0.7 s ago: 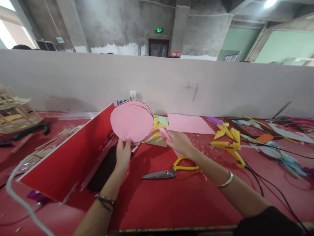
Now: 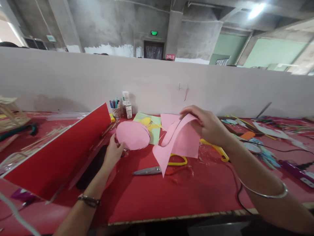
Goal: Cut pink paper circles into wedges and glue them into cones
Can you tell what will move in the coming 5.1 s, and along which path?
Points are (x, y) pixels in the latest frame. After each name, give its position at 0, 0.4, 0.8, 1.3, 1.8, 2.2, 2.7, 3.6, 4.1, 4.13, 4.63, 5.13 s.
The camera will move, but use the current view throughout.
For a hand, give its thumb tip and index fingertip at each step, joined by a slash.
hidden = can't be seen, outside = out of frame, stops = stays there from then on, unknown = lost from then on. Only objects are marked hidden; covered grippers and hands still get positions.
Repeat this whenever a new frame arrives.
pink paper circle: (133, 135) (124, 143) stops
pink paper sheet with curved cutout: (178, 140) (184, 154) (163, 141) (147, 138) (158, 161) (158, 156) (157, 161) (153, 148) (150, 148) stops
left hand: (124, 143)/(118, 134) (142, 163)/(138, 135) (156, 153)/(155, 130) (146, 123)/(149, 126) (155, 133)/(154, 116) (157, 135)/(159, 134) (161, 150)/(161, 155) (153, 141)/(155, 140) (148, 137)/(146, 139) (147, 138)/(146, 140) (146, 137)/(143, 143) (146, 135)/(143, 147)
right hand: (193, 123)/(181, 117) (184, 121)/(177, 113) (164, 117)/(164, 101) (153, 123)/(149, 108) (153, 126)/(155, 132) (149, 129)/(155, 134) (154, 125)/(157, 126) (160, 119)/(166, 127) (162, 120)/(155, 115) (162, 120)/(155, 115) (159, 122)/(154, 115) (165, 117)/(164, 113)

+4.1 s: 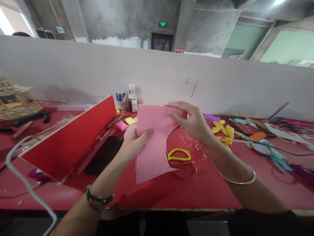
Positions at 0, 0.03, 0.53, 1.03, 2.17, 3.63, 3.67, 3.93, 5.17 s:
pink paper sheet with curved cutout: (155, 140) (155, 140) (154, 138) (156, 138) (145, 133) (156, 132) (156, 132) (155, 137) (156, 151)
left hand: (153, 130)/(151, 132) (153, 130)/(151, 132) (151, 129)/(148, 135) (152, 127)/(148, 139) (139, 121)/(130, 134) (139, 128)/(141, 128) (139, 126)/(142, 131) (149, 132)/(149, 131) (154, 147)/(152, 149)
right hand: (169, 113)/(162, 107) (169, 113)/(162, 107) (166, 114)/(161, 107) (172, 110)/(171, 106) (178, 116)/(177, 113) (166, 137)/(166, 143) (166, 138)/(167, 144) (165, 144)/(166, 149) (144, 136)/(145, 135)

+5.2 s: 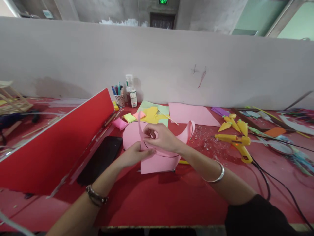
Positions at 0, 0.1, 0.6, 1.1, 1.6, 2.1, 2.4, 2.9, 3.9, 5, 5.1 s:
pink paper sheet with curved cutout: (160, 157) (159, 158) (160, 159) (160, 157) (161, 156) (161, 158) (161, 155) (162, 156) (155, 128) stops
left hand: (158, 152)/(155, 153) (156, 151)/(156, 151) (157, 153)/(158, 151) (153, 154)/(149, 150) (157, 149)/(153, 148) (157, 147)/(153, 152) (158, 145)/(151, 156) (160, 148)/(152, 166) (131, 127)/(129, 135) stops
right hand: (145, 139)/(147, 138) (146, 139)/(144, 140) (146, 141)/(136, 145) (145, 139)/(140, 137) (148, 137)/(141, 134) (149, 138)/(157, 144) (150, 132)/(156, 139) (150, 130)/(155, 140) (174, 110)/(172, 114) (177, 108)/(168, 116) (173, 113)/(166, 112)

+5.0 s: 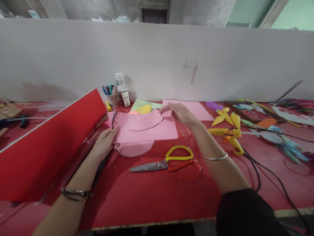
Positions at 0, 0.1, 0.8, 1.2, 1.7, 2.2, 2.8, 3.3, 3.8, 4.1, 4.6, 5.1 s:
pink paper sheet with curved cutout: (144, 127) (143, 127) (141, 135) (149, 141) (149, 141) (149, 142) (148, 143) (149, 143) (145, 150) (145, 150) (144, 143) (144, 143)
left hand: (123, 126)/(117, 137) (122, 126)/(117, 136) (132, 135)/(130, 142) (139, 139)/(141, 142) (140, 140)/(146, 137) (144, 141)/(149, 134) (146, 139)/(142, 145) (143, 137)/(137, 146) (143, 138)/(134, 149) (140, 139)/(133, 149) (143, 141)/(141, 144) (144, 140)/(143, 137)
right hand: (166, 104)/(158, 113) (163, 109)/(156, 109) (153, 127)/(150, 130) (144, 128)/(143, 130) (143, 123)/(137, 123) (140, 124)/(142, 130) (139, 126)/(144, 132) (141, 126)/(150, 133) (138, 133)/(143, 141) (141, 130)/(142, 138) (142, 134)/(141, 138) (151, 135)/(152, 137)

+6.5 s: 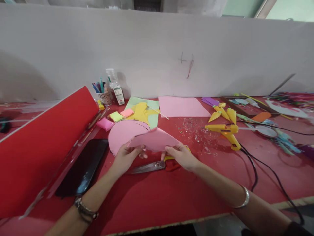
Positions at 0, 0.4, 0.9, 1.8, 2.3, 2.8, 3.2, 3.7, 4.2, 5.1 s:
pink paper sheet with curved cutout: (154, 140) (153, 147) (154, 142) (153, 151) (160, 157) (162, 162) (160, 158) (156, 149) (155, 146) (152, 144)
left hand: (146, 145)/(143, 154) (138, 151)/(146, 139) (143, 156)/(151, 140) (145, 146)/(147, 137) (151, 157)/(147, 166) (159, 164)/(152, 166) (157, 157)/(152, 167) (157, 158)/(151, 171) (155, 156)/(145, 173) (153, 154)/(141, 171)
right hand: (165, 147)/(162, 152) (166, 149)/(158, 147) (166, 149)/(158, 146) (162, 152)/(166, 156) (167, 143)/(176, 149) (164, 147)/(174, 153) (162, 148)/(165, 146) (159, 150)/(167, 164) (157, 155)/(166, 171) (157, 161)/(167, 169)

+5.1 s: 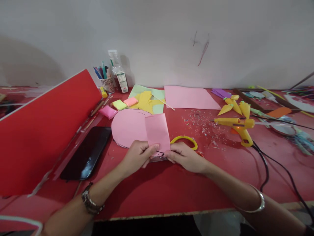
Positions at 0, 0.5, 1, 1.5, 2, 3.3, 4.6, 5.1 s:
pink paper sheet with curved cutout: (158, 134) (156, 135) (158, 139) (156, 139) (159, 146) (165, 147) (160, 153) (159, 150)
left hand: (159, 145)/(145, 162) (159, 141)/(149, 162) (163, 150)/(157, 169) (166, 152)/(159, 166) (162, 149)/(155, 161) (164, 160)/(161, 166) (162, 147)/(154, 163) (163, 149)/(153, 162)
right hand: (162, 152)/(173, 162) (161, 156)/(158, 153) (163, 150)/(168, 155) (164, 148)/(171, 149) (164, 163)/(159, 159) (164, 148)/(168, 137) (165, 161)/(160, 157) (162, 153)/(164, 161)

